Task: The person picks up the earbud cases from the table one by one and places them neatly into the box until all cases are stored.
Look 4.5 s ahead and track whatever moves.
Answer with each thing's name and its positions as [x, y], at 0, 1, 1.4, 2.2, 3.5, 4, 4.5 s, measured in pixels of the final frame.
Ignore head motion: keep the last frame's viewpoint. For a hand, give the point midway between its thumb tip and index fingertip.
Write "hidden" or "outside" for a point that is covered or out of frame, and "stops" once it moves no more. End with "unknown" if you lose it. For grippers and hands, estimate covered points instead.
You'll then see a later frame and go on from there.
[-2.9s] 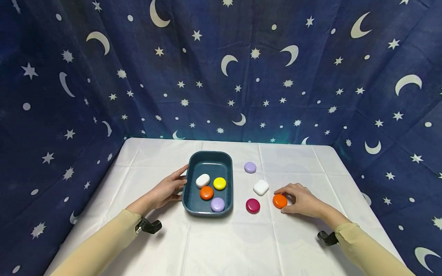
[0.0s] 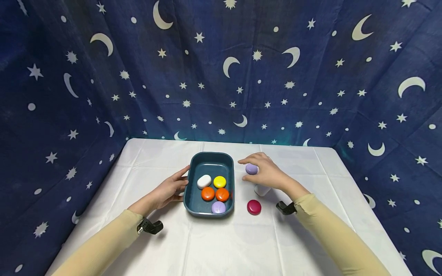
round lavender earbud case: [251, 169] [251, 169] [251, 169] [252, 169] [250, 164] [243, 158] [229, 165]
right hand: [242, 171] [256, 168] [256, 168] [253, 169] [251, 165] [245, 160] [230, 167]

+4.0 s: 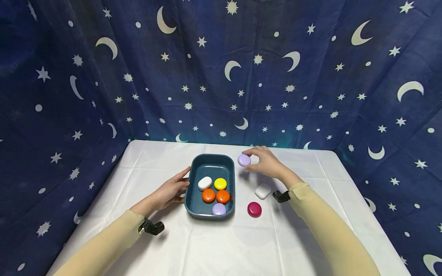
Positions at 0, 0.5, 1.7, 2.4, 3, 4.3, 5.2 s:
round lavender earbud case: [244, 160] [230, 166] [215, 185] stops
right hand: [245, 162] [231, 168] [224, 171] [246, 168] [261, 178] [265, 190] [263, 190]

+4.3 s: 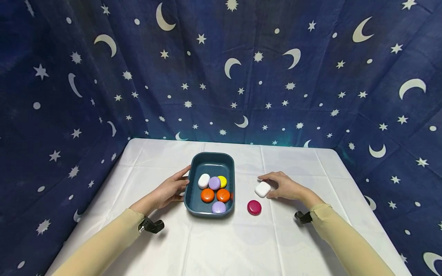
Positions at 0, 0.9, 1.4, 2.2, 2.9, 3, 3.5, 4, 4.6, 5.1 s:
white rectangular earbud case: [262, 189] [260, 187] [242, 165] [222, 167] [214, 170] stops
right hand: [265, 189] [263, 188] [245, 168] [224, 168] [223, 166] [225, 166] [241, 169] [253, 188] [253, 208] [254, 209]

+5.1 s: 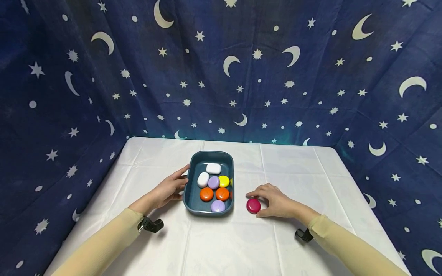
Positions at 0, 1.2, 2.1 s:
round magenta earbud case: [253, 205] [225, 180] [200, 190]
right hand: [253, 208] [224, 182] [202, 185]

